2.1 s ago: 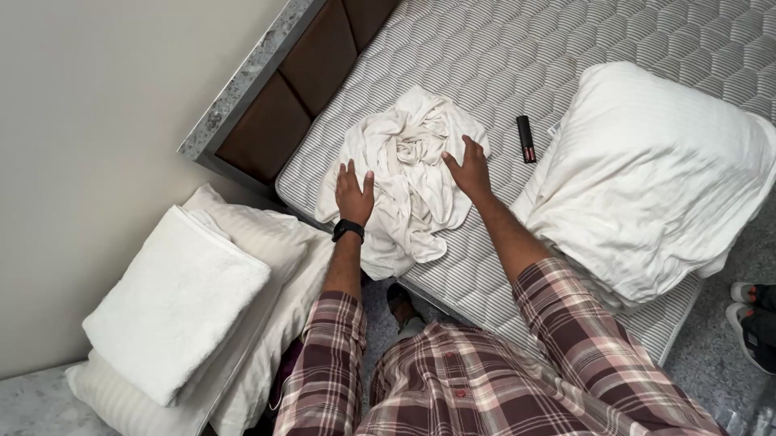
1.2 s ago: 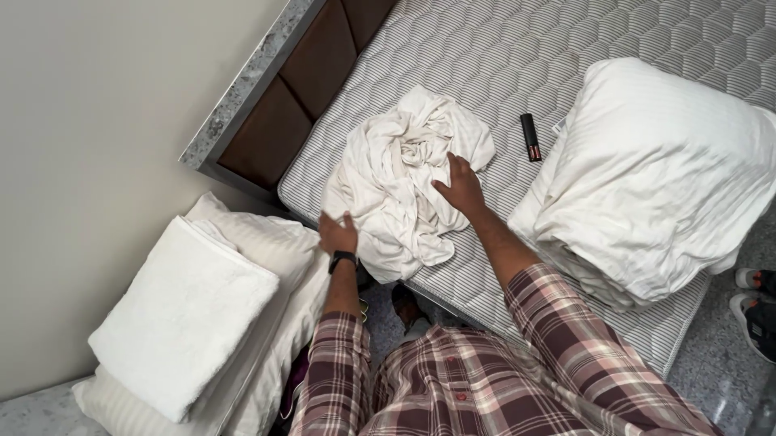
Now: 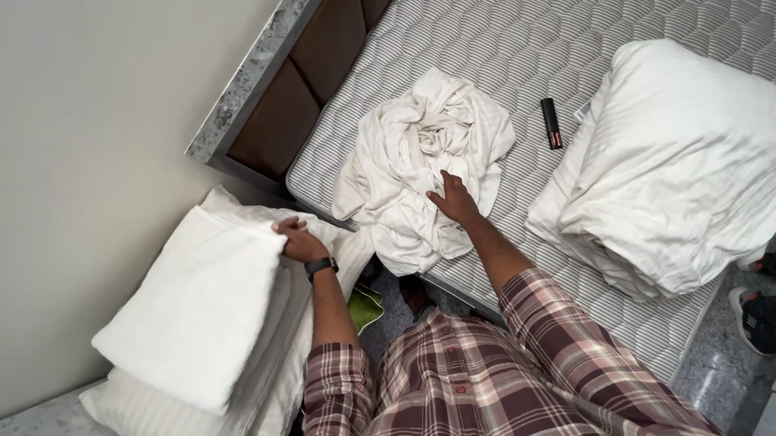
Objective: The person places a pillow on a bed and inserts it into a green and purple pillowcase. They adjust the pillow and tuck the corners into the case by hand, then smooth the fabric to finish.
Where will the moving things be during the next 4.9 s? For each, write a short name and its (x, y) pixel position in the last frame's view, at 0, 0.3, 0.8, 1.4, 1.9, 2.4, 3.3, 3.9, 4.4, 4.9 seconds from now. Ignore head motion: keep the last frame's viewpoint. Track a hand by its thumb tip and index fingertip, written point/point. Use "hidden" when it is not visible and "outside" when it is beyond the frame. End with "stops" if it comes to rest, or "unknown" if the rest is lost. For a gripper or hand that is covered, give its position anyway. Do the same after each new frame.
white towel: (194, 305) (259, 261) (422, 212) (440, 166) (394, 205) (406, 201) stops
cream striped pillow: (206, 351) (206, 351) (206, 351) (206, 351) (206, 351) (195, 329) (507, 156) (482, 83) (515, 109) (515, 109)
cream striped pillow: (289, 357) (289, 357) (289, 357) (289, 357) (289, 357) (289, 357) (289, 357) (289, 357) (247, 328) (256, 290)
left hand: (273, 225)/(295, 220) (368, 181)/(377, 190) (492, 222)/(486, 211) (402, 243)/(376, 228) (303, 268)/(300, 267) (238, 311)/(256, 315) (417, 172)/(425, 187) (401, 203)/(400, 192) (292, 353)/(300, 329) (254, 262)/(267, 264)
right hand: (426, 193)/(444, 169) (422, 189)/(425, 183) (450, 158)/(449, 136) (510, 85)/(524, 63) (429, 180)/(431, 162) (439, 201)/(446, 188) (458, 146)/(466, 138) (465, 147)/(459, 150) (458, 165)/(459, 166) (452, 183)/(463, 177)

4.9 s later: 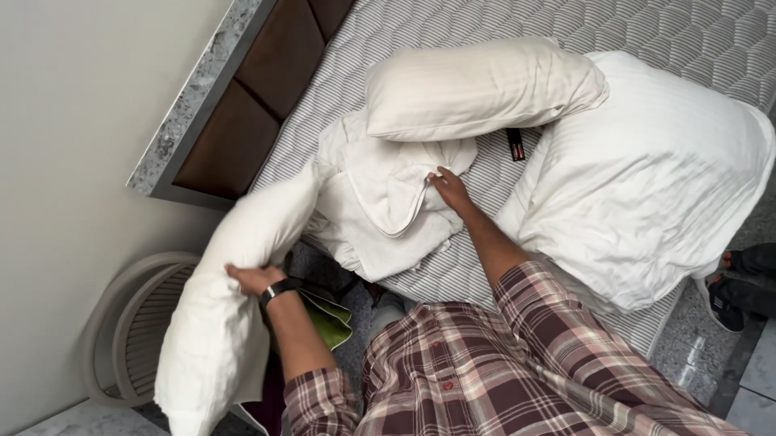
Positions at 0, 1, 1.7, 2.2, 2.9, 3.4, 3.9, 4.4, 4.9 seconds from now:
cream striped pillow: (228, 297) (448, 27) stops
green and purple cushion: (309, 339) (309, 339) (264, 331) (259, 293) (387, 104) (394, 92) (376, 92) (376, 93) (382, 94)
green and purple cushion with cream back: hidden hidden (308, 311) (308, 311) (308, 311) (308, 311) (297, 287) (300, 300) (304, 292)
left hand: (227, 264)/(241, 264) (340, 253)/(342, 253) (289, 340)/(300, 356) (265, 279)/(271, 280) (404, 171)/(411, 187) (361, 254)/(341, 252) (355, 328)/(350, 300) (336, 329)/(333, 332) (353, 336)/(346, 314)
right hand: (428, 174)/(438, 167) (422, 172)/(440, 153) (419, 177)/(439, 157) (425, 179)/(441, 164) (444, 134)/(451, 113) (406, 165)/(396, 134) (414, 157)/(407, 127) (413, 164)/(406, 134) (414, 168)/(407, 138)

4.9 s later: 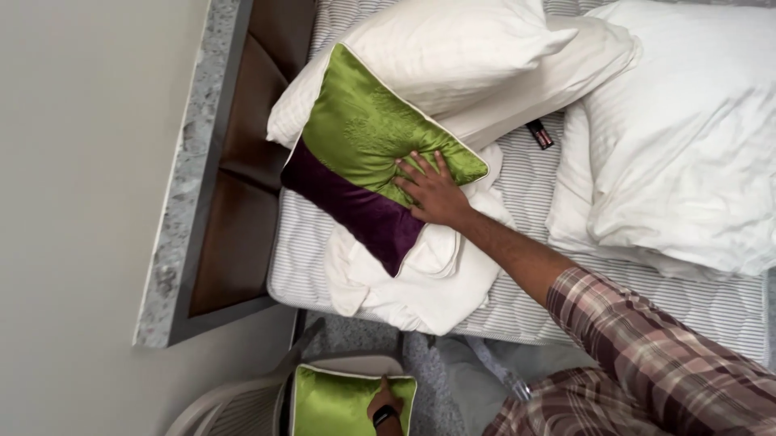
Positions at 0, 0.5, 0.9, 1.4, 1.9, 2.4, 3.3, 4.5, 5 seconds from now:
green and purple cushion: (373, 157) (377, 151) (399, 156) (467, 374) stops
green and purple cushion with cream back: (349, 409) (360, 406) (429, 382) hidden hidden hidden hidden outside hidden
left hand: (399, 396)/(382, 373) (393, 388)/(386, 385) (352, 397)/(357, 391) (426, 266)/(422, 262) (424, 256)/(426, 244) (319, 277)/(300, 278) (349, 278)/(301, 277) (390, 262)/(342, 248) (444, 240)/(387, 213)
right hand: (413, 207)/(395, 177) (419, 201)/(399, 169) (425, 204)/(401, 174) (461, 223)/(427, 192) (431, 246)/(416, 217) (437, 244)/(439, 236) (457, 243)/(454, 236) (436, 181)/(440, 167) (429, 227)/(434, 232)

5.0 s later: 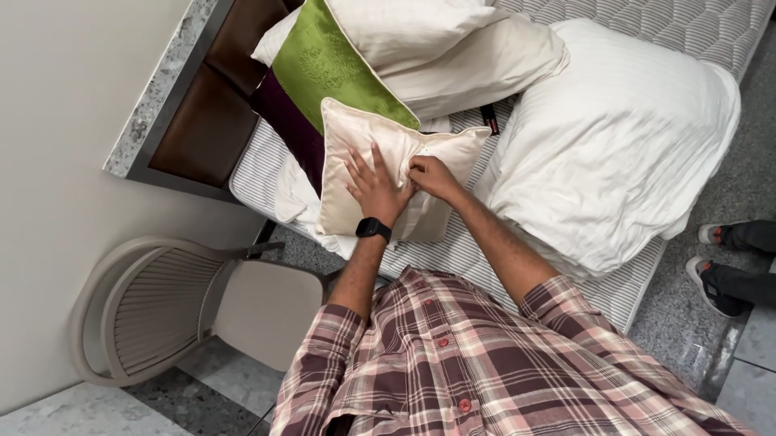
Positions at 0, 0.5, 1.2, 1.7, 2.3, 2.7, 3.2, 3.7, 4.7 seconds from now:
green and purple cushion with cream back: (394, 172) (391, 188) (382, 169) (389, 182) (386, 169) (382, 169) (382, 165) (383, 172) (387, 166)
left hand: (412, 182)/(372, 143) (372, 181)/(362, 156) (347, 166)/(334, 126) (356, 180)/(352, 150) (361, 170)/(366, 162) (356, 171)/(349, 167) (360, 164)/(343, 141) (358, 170)/(362, 168) (363, 168)/(361, 163)
right hand: (406, 172)/(409, 178) (399, 183)/(404, 138) (401, 159)/(392, 145) (406, 173)/(396, 163) (404, 149)/(400, 140) (404, 157)/(396, 148) (399, 154)/(390, 138) (395, 165)/(387, 133) (378, 171)/(382, 163)

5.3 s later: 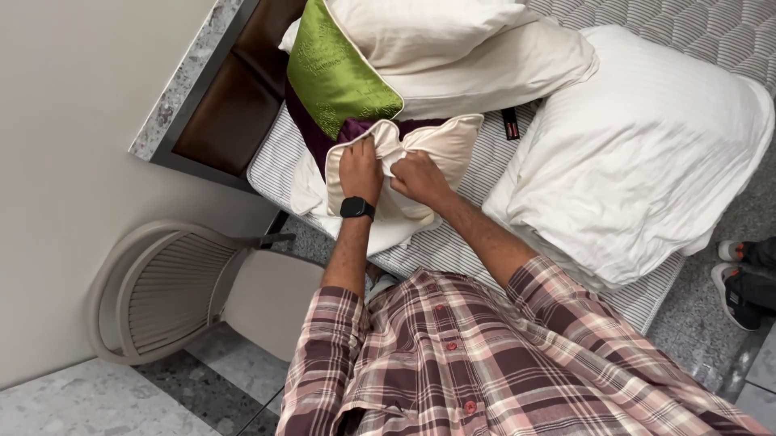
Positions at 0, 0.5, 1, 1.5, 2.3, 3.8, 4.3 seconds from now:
green and purple cushion with cream back: (398, 167) (410, 179) (411, 180) (414, 183) (413, 183) (409, 177) (409, 191)
left hand: (371, 157)/(367, 136) (387, 167)/(394, 164) (394, 171)/(383, 160) (381, 169)/(376, 165) (377, 176)/(384, 165) (402, 175)/(367, 146) (367, 175)/(363, 156)
right hand: (395, 180)/(403, 180) (392, 177)/(415, 174) (409, 173)/(421, 176) (403, 173)/(410, 167) (389, 191)/(396, 163) (413, 157)/(427, 170) (405, 174)/(423, 178)

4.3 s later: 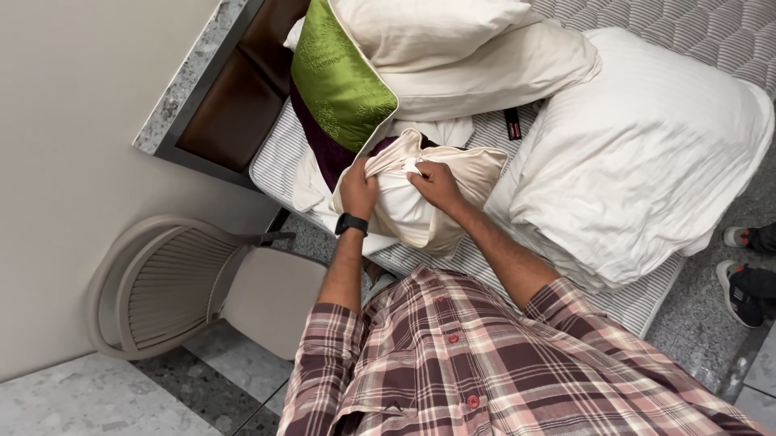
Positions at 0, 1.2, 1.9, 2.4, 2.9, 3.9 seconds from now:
green and purple cushion with cream back: (412, 191) (402, 188) (400, 180) (398, 183) (401, 180) (389, 192)
left hand: (370, 175)/(366, 156) (390, 157)/(381, 146) (400, 161)/(367, 132) (355, 177)/(332, 145) (358, 177)/(362, 164) (362, 167)/(355, 161)
right hand: (408, 174)/(426, 179) (417, 176)/(422, 170) (421, 156)/(434, 164) (417, 177)/(434, 180) (427, 150)/(437, 146) (379, 205)/(391, 172)

